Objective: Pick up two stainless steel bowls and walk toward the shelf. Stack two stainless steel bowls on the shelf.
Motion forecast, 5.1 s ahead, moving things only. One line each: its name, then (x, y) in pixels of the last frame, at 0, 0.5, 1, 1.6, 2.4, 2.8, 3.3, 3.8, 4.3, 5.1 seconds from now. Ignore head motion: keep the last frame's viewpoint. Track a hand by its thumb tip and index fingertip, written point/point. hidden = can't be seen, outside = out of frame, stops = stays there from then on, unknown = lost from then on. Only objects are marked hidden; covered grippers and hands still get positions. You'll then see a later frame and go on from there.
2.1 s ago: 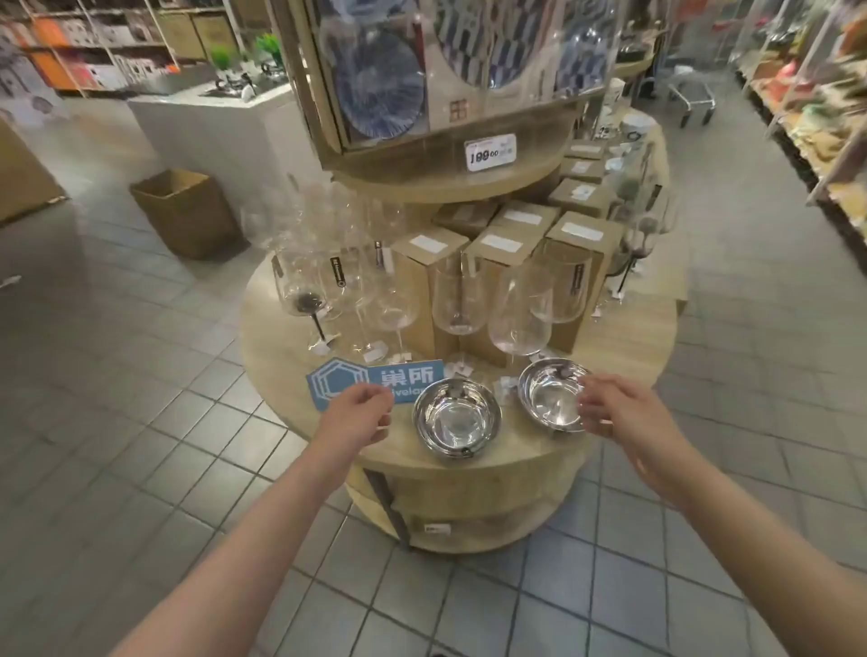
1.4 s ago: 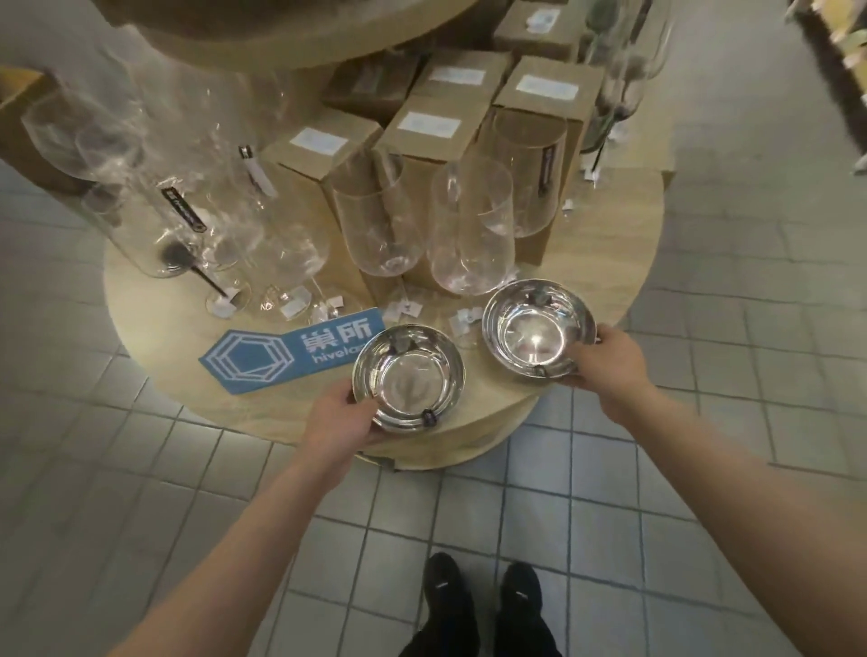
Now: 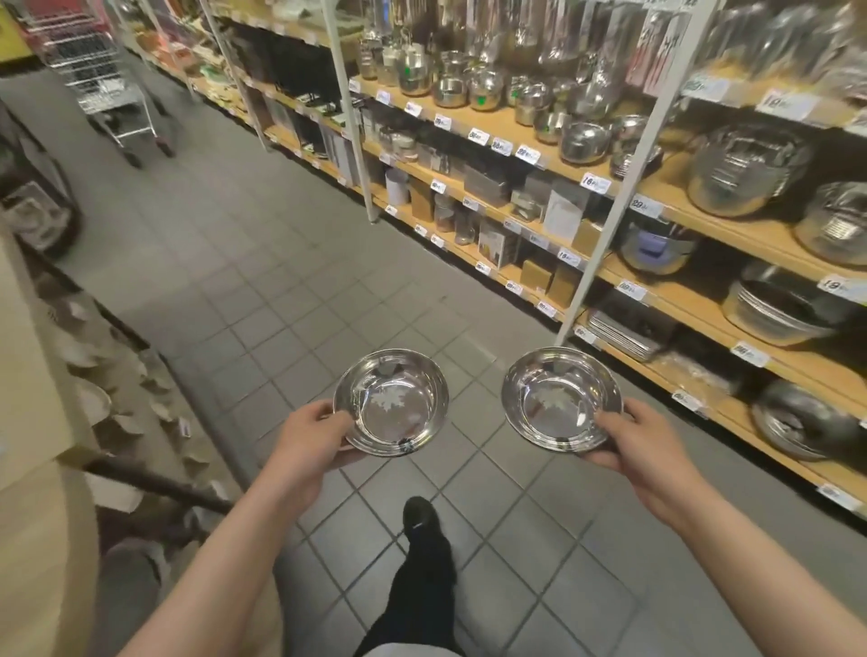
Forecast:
shiny stainless steel bowl: (390, 401) (414, 233) (437, 160) (447, 118) (480, 113) (488, 118) (482, 114) hidden hidden hidden
shiny stainless steel bowl: (561, 398) (535, 247) (528, 175) (523, 125) (514, 116) (512, 114) (498, 105) (490, 105) stops
left hand: (351, 428)/(362, 414) (381, 244)/(392, 234) (413, 165)/(422, 159) (428, 117)/(430, 113) (466, 106)/(471, 103) (477, 113)/(481, 112) (469, 108)/(472, 110) (474, 111)/(476, 102) (476, 113)/(476, 104) (479, 109)/(478, 112)
right hand: (587, 418)/(585, 404) (553, 258)/(553, 249) (543, 183)/(544, 179) (529, 127)/(531, 126) (517, 119)/(520, 116) (516, 116)/(519, 113) (503, 107)/(506, 105) (500, 107)/(503, 104) (504, 114)/(504, 110) (503, 113)/(509, 116)

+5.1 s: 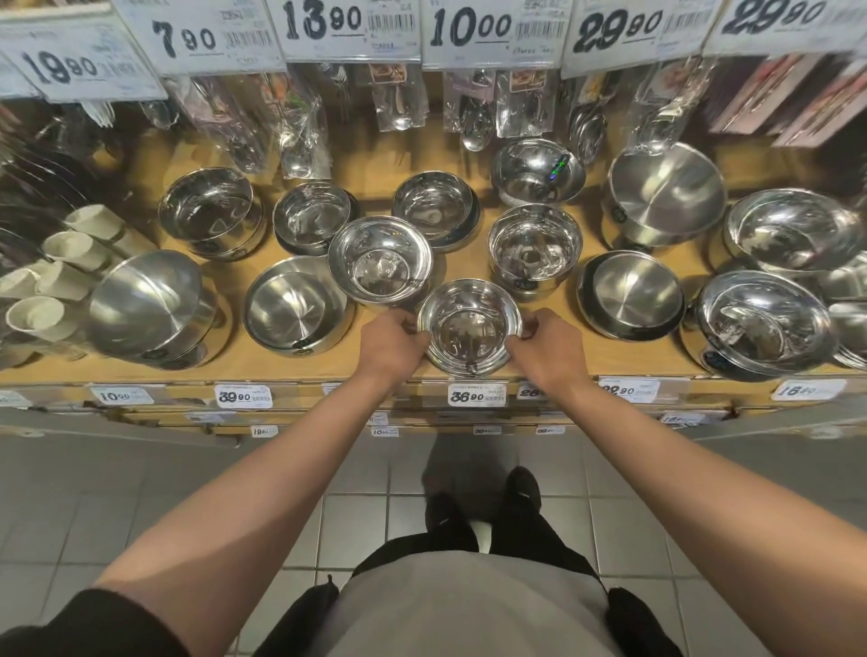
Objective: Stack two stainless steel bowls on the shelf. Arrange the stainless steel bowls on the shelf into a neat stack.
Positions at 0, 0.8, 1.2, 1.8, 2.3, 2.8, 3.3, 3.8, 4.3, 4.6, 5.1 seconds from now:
shiny stainless steel bowl: (765, 321) (765, 321) (765, 321) (760, 322) (781, 323) (774, 309) (681, 301) (652, 312) (635, 317) (653, 305) (639, 298)
shiny stainless steel bowl: (793, 230) (793, 230) (793, 230) (793, 230) (793, 230) (793, 230) (793, 230) (786, 232) (800, 238) (813, 239) (714, 266)
left hand: (424, 334)/(418, 332) (476, 309)/(484, 310) (584, 283)/(601, 288) (610, 292)/(620, 292) (629, 293)/(635, 292) (719, 284)/(723, 293) (652, 326)/(653, 304) (623, 336)/(627, 319) (615, 350)/(592, 309) (631, 344)/(623, 305) (633, 327)/(642, 296)
right hand: (511, 335)/(519, 327) (762, 370)/(746, 382) (856, 357)/(843, 354) (798, 340)/(815, 327) (834, 330)/(826, 320) (827, 301)/(843, 260) outside (843, 226)/(846, 226) (828, 258)/(830, 259) (852, 266)/(852, 247) (782, 290)/(761, 258)

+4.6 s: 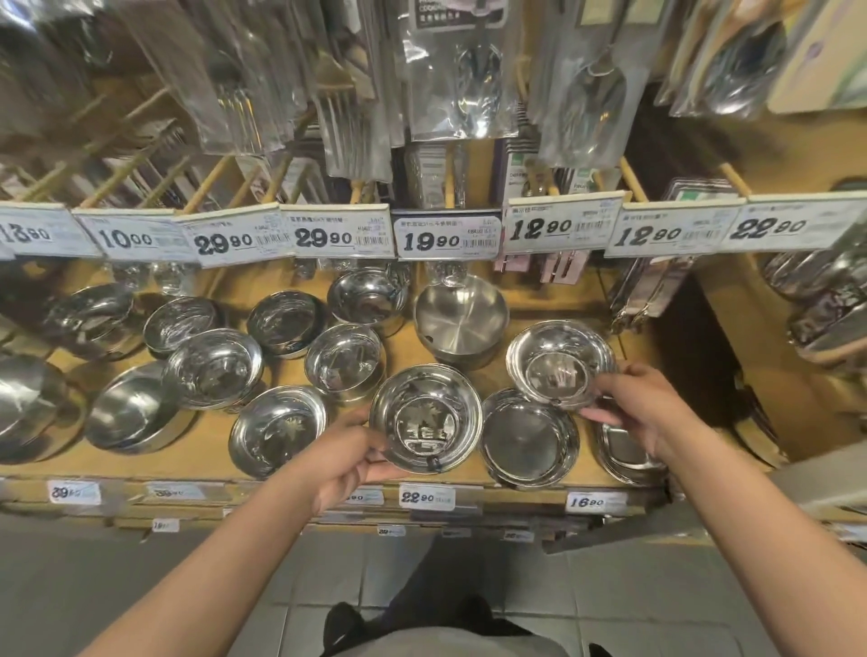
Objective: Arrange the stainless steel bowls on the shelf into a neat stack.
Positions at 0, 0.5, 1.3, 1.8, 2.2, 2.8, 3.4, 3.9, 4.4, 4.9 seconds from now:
shiny stainless steel bowl: (425, 417) (388, 413) hidden hidden hidden hidden hidden hidden hidden hidden
shiny stainless steel bowl: (559, 363) (433, 389) (351, 395) (293, 400) (255, 410) (263, 409) (268, 418) (264, 421) stops
left hand: (390, 454)/(402, 416) (373, 440)/(393, 411) (284, 423)/(324, 403) (249, 418)/(264, 401) (212, 426)/(236, 405) (220, 413)/(233, 402) (221, 428)/(237, 420) (223, 412)/(227, 404) (212, 345)/(222, 343) (214, 353)/(217, 355)
right hand: (583, 389)/(593, 371) (469, 414)/(475, 384) (397, 400)/(401, 379) (327, 414)/(334, 390) (277, 425)/(290, 387) (292, 428)/(289, 408) (302, 438)/(305, 433) (296, 425)/(305, 419) (377, 335)/(376, 351) (383, 315)/(395, 325)

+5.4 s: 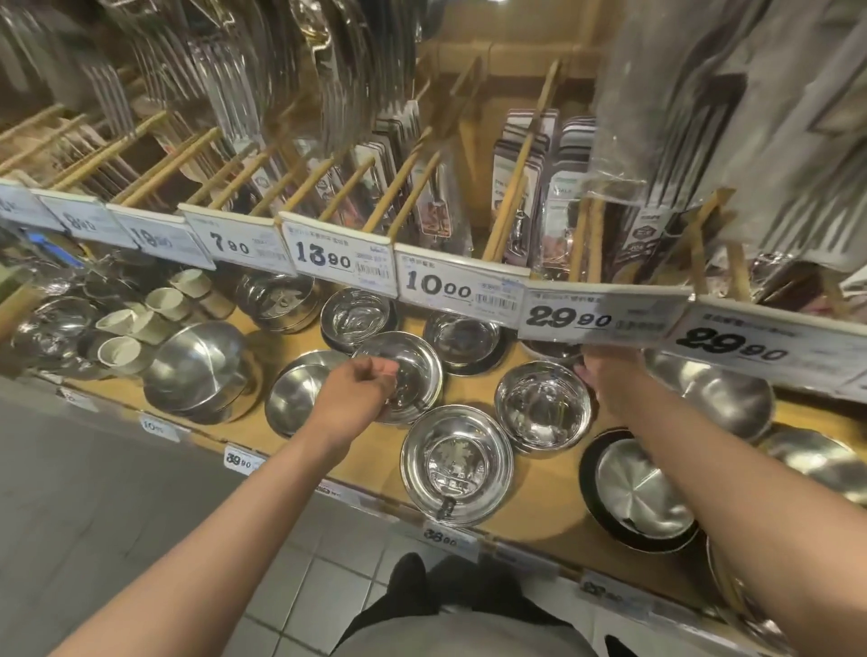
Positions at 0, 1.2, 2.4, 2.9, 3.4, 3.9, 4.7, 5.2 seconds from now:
shiny stainless steel bowl: (555, 348) (528, 399) (370, 355) (374, 428) (376, 420) (377, 414) (408, 395) (402, 391)
shiny stainless steel bowl: (401, 375) (402, 378) (380, 374) (386, 402) hidden hidden hidden hidden
left hand: (385, 377)/(397, 371) (357, 381)/(350, 376) (332, 371)/(332, 370) (346, 399)/(349, 406) (348, 417)/(366, 391) (367, 361)/(364, 375) (381, 362)/(376, 381) (373, 362)/(359, 369)
right hand: (578, 364)/(580, 358) (557, 438)/(572, 425) (400, 381)/(424, 342) (419, 383)/(410, 373) (435, 405)/(428, 388) (430, 421)/(434, 406) (445, 404)/(451, 394) (441, 436)/(445, 395)

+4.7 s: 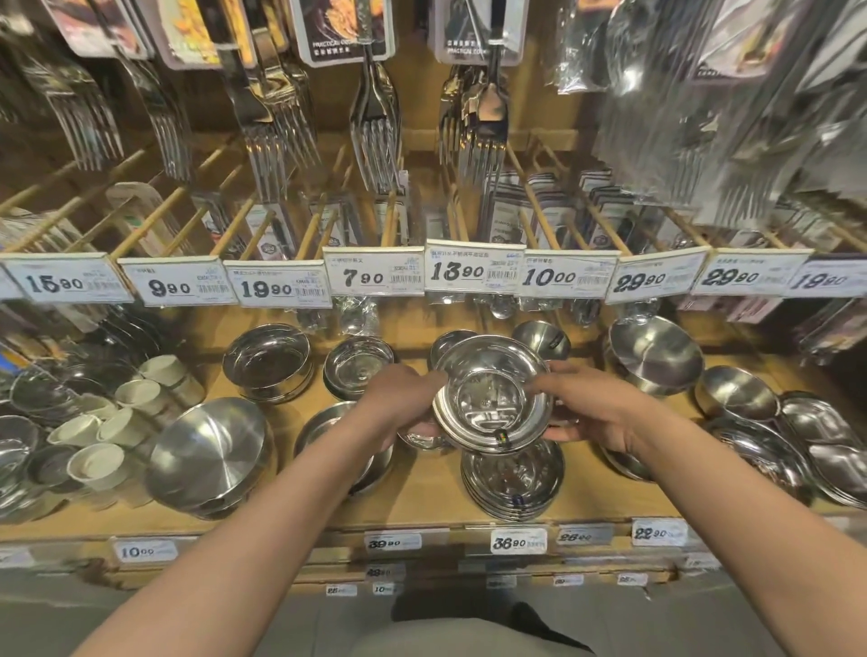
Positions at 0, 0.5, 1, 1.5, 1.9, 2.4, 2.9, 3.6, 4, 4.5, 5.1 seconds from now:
shiny stainless steel bowl: (492, 393) (490, 389) (490, 390) (500, 403) (516, 411) (515, 425) (520, 442) (517, 449) (514, 448) (507, 443) (505, 443)
left hand: (448, 377)/(442, 398) (439, 380)/(432, 388) (442, 393)/(443, 385) (453, 402)/(451, 401) (475, 402)/(469, 406) (473, 430)/(473, 424) (472, 438)/(473, 437) (468, 451)/(469, 433) (473, 447)/(463, 431) (480, 452)/(448, 432) (512, 409)/(508, 397)
right hand: (520, 394)/(515, 388) (529, 419)/(516, 387) (532, 411)/(522, 380) (544, 433)/(531, 397) (560, 442)/(538, 401) (548, 445)/(540, 408) (560, 457)/(574, 447) (560, 461)/(578, 454) (549, 448)/(552, 448) (543, 447)/(550, 433) (714, 455)/(700, 464)

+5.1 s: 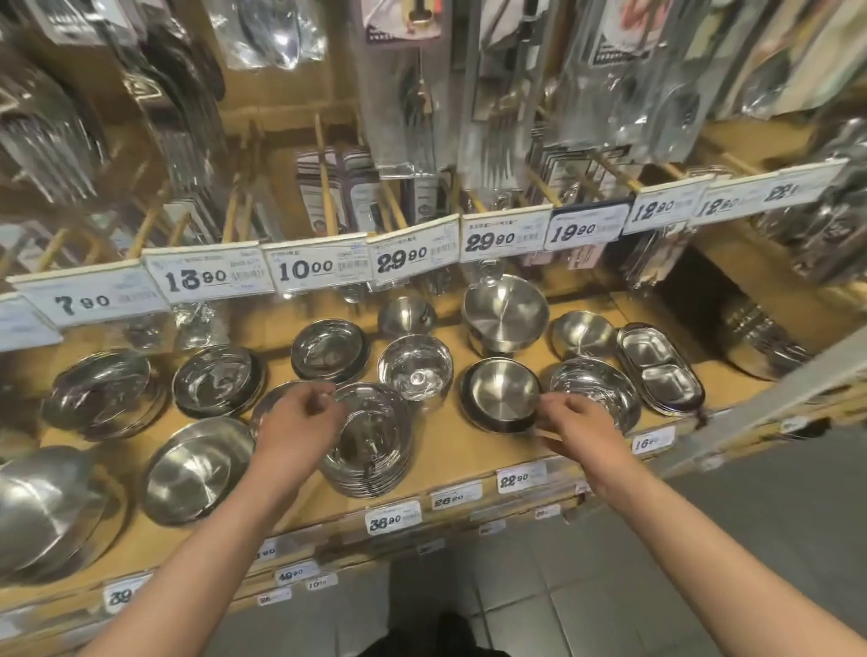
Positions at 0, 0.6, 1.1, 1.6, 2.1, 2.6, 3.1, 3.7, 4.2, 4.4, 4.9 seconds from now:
brushed steel bowl: (503, 390) (503, 390) (503, 390) (503, 390) (509, 387) (494, 390) (444, 432) (463, 433) (498, 419) (505, 416) (522, 407)
shiny stainless steel bowl: hidden hidden hidden (531, 400) (531, 400) (531, 400) (510, 396) (534, 389) (643, 361) (657, 358) (569, 349)
left hand: (342, 399)/(341, 387) (469, 426)/(475, 414) (490, 418)/(497, 408) (503, 418)/(481, 408) (507, 396)/(496, 414) (468, 402)/(474, 404) (420, 472)/(415, 465) (430, 461)/(436, 453) (481, 437)/(471, 431) (491, 436)/(476, 427) (470, 408)/(471, 413)
right hand: (542, 402)/(533, 412) (673, 460)/(669, 474) (614, 410)/(622, 396) (627, 384)/(622, 379) (639, 364)/(633, 352) (624, 368)/(610, 358) (518, 419)/(522, 418) (559, 409)/(559, 400) (669, 385)/(665, 375) (682, 384)/(676, 375) (598, 370)/(591, 361)

